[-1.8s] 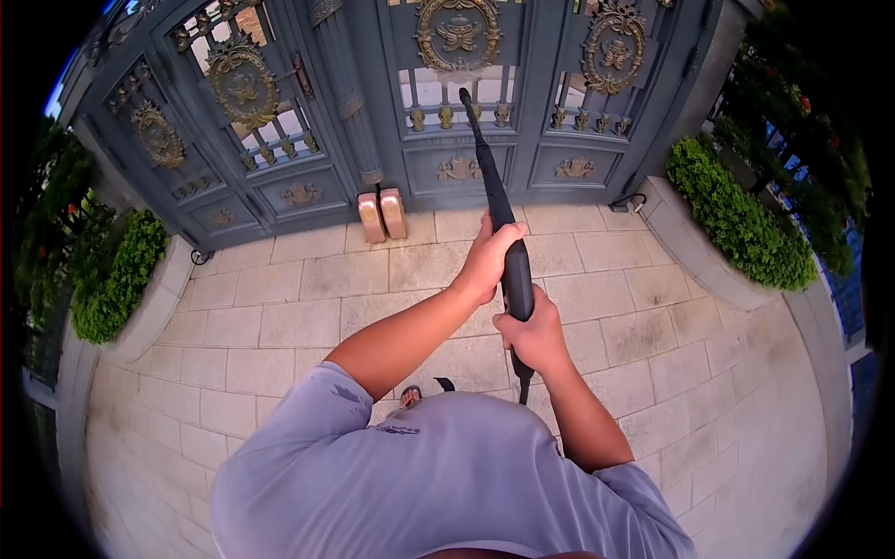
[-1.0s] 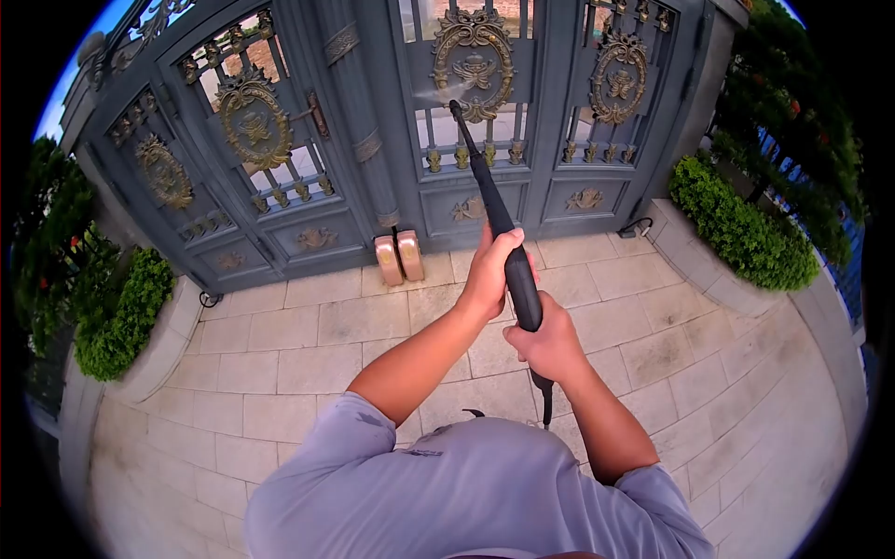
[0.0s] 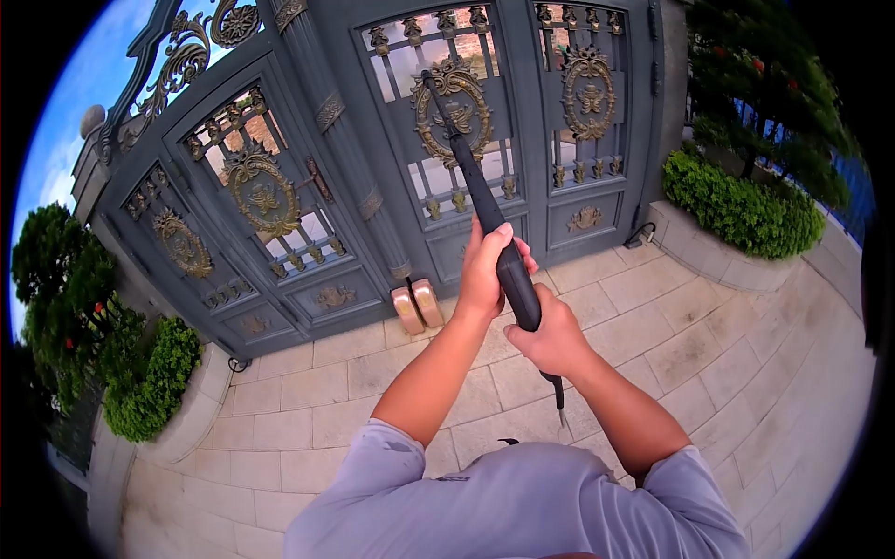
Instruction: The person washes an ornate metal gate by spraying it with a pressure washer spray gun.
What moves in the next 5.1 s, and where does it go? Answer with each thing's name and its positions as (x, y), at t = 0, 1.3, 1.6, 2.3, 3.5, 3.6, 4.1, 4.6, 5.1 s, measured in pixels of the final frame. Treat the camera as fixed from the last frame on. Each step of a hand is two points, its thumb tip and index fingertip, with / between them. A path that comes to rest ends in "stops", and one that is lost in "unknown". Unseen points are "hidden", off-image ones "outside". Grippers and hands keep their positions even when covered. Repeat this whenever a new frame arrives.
black pressure washer spray gun: (487, 210) (567, 264) (568, 259) (561, 264) (538, 269) (534, 251) (515, 263) (482, 241) (467, 188)
left hand: (505, 228)/(505, 222) (577, 275)/(574, 282) (583, 272)/(578, 274) (577, 278)/(575, 284) (555, 279)/(560, 291) (553, 269)/(550, 265) (531, 270)/(538, 281) (502, 258)/(509, 261) (494, 212)/(488, 187)
right hand: (513, 331)/(525, 307) (574, 361)/(582, 347) (582, 363)/(588, 340) (576, 366)/(584, 344) (572, 367)/(577, 350) (569, 363)/(576, 342) (554, 364)/(557, 343) (527, 354)/(533, 327) (505, 320)/(517, 294)

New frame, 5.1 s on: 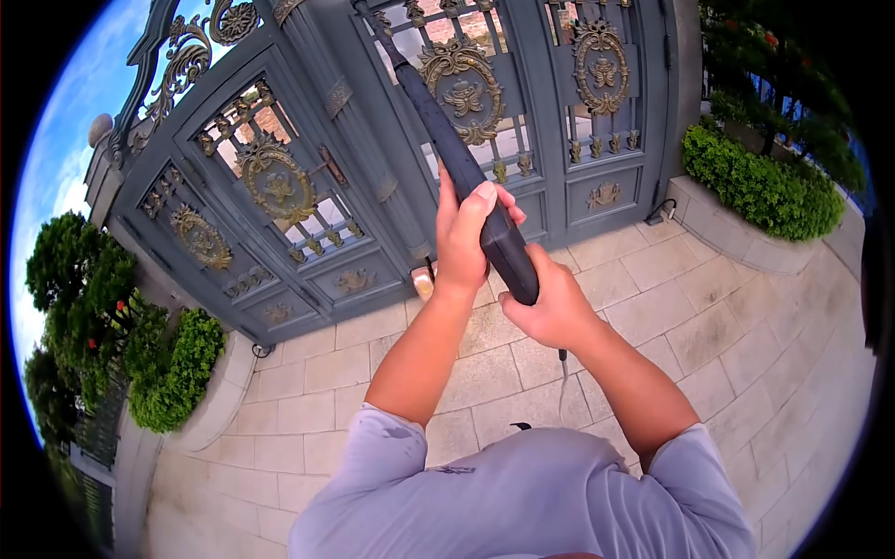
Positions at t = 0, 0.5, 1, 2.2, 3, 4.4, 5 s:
black pressure washer spray gun: (460, 165) (507, 235) (537, 265) (536, 287) (493, 305) (480, 291) (469, 257)
left hand: (486, 188)/(482, 163) (525, 248)/(526, 249) (553, 272)/(558, 287) (554, 301)/(552, 301) (510, 313)/(512, 316) (496, 318)/(494, 302) (479, 264)/(482, 261)
right hand: (506, 298)/(518, 272) (542, 340)/(549, 317) (567, 358)/(571, 341) (563, 380)/(572, 366) (524, 384)/(534, 368) (497, 382)/(509, 376) (491, 362)/(505, 348)

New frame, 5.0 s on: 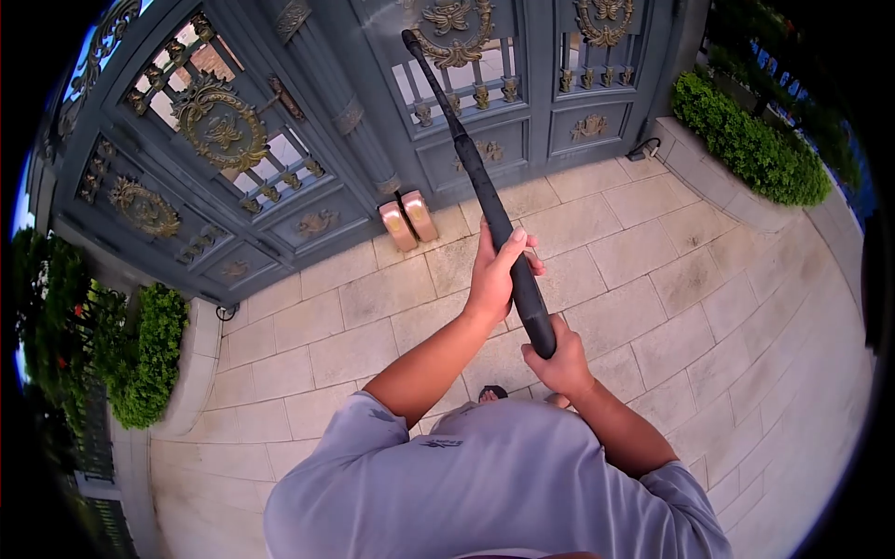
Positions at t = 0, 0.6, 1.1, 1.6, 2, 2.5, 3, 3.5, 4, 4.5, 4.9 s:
black pressure washer spray gun: (496, 215) (510, 236) (556, 225) (583, 228) (581, 227) (553, 227) (520, 225) (517, 202) (514, 209) stops
left hand: (520, 230)/(515, 221) (536, 253)/(530, 255) (576, 240)/(572, 246) (595, 240)/(591, 250) (595, 240)/(593, 249) (568, 239)/(568, 250) (541, 235)/(540, 244) (542, 215)/(540, 220) (537, 223)/(536, 232) stops
right hand: (527, 348)/(541, 329) (545, 365)/(552, 348) (578, 347)/(585, 334) (602, 338)/(608, 326) (606, 339)/(612, 326) (590, 337)/(594, 322) unknown

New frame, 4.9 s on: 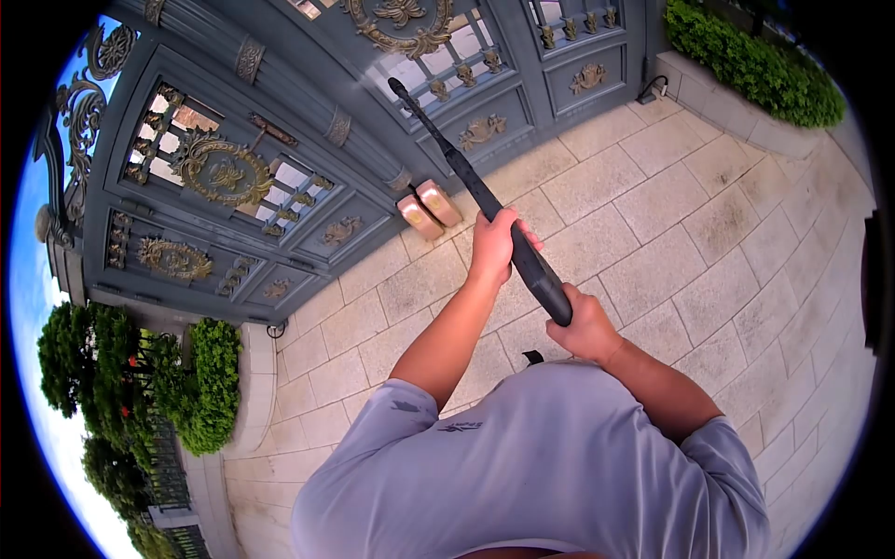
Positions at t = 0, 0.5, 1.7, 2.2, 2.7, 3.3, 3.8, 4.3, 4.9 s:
black pressure washer spray gun: (487, 201) (501, 216) (545, 193) (560, 203) (582, 160) (595, 152) (600, 161) (611, 132) (615, 164)
left hand: (513, 208)/(514, 214) (525, 221)/(528, 232) (568, 202)/(569, 213) (578, 211)/(582, 222) (608, 171)/(606, 176) (618, 165)/(616, 171) (615, 172)/(617, 182) (629, 147)/(628, 156) (631, 177)/(634, 189)
right hand: (552, 325)/(559, 301) (560, 330)/(568, 310) (596, 313)/(603, 291) (614, 309)/(618, 290) (647, 288)/(646, 263) (653, 271)/(653, 252) (652, 261)/(651, 244) (658, 245)/(658, 228) (661, 259)/(661, 245)

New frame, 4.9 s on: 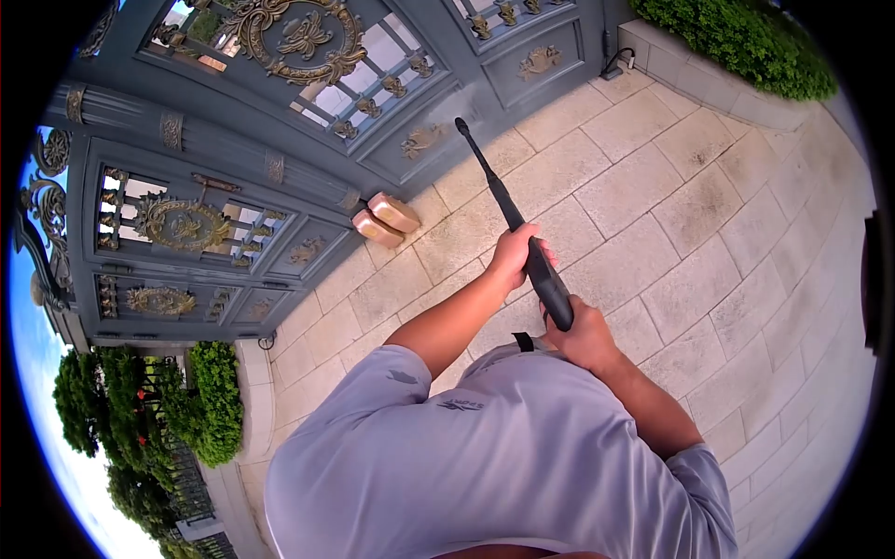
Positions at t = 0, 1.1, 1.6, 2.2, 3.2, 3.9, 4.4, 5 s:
black pressure washer spray gun: (512, 215) (539, 116) (644, 106) (680, 61) (679, 73) (669, 31) (683, 76) (689, 62)
left hand: (535, 225)/(541, 237) (573, 128)/(571, 138) (662, 112)/(659, 124) (704, 77)/(696, 82) (687, 86)/(689, 96) (691, 43)/(683, 49) (688, 92)/(691, 102) (702, 79)/(701, 89)
right hand: (556, 331)/(565, 308) (601, 248)/(608, 232) (707, 206)/(706, 193) (749, 175)/(742, 159) (745, 153)/(741, 148) (742, 131)/(734, 120) (747, 149)/(744, 144) (752, 147)/(747, 143)

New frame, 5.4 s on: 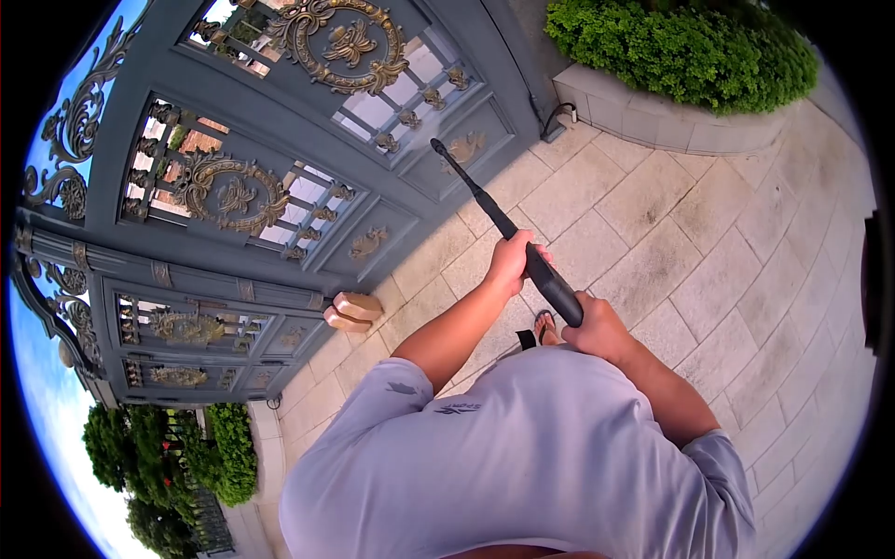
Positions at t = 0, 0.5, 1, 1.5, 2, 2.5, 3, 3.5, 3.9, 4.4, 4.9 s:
black pressure washer spray gun: (505, 225) (498, 222) (525, 209) (545, 203) (540, 153) (587, 138) (606, 133) (595, 116) (636, 153) (652, 207) (649, 211)
left hand: (530, 232)/(535, 241) (522, 229)/(527, 237) (550, 221)/(552, 229) (567, 213)/(568, 222) (565, 160)/(566, 167) (615, 151)/(615, 160) (635, 144)/(629, 151) (637, 119)/(626, 124) (668, 158)/(657, 167) (576, 378)/(558, 369) (507, 450)/(510, 451)
right hand: (564, 325)/(571, 312) (569, 331)/(572, 311) (582, 327)/(589, 310) (610, 314)/(611, 293) (619, 257)/(618, 239) (660, 243)/(663, 228) (691, 240)/(689, 224) (694, 224)/(692, 204) (710, 256)/(708, 245) (700, 271)/(700, 263) (686, 260)/(687, 246)

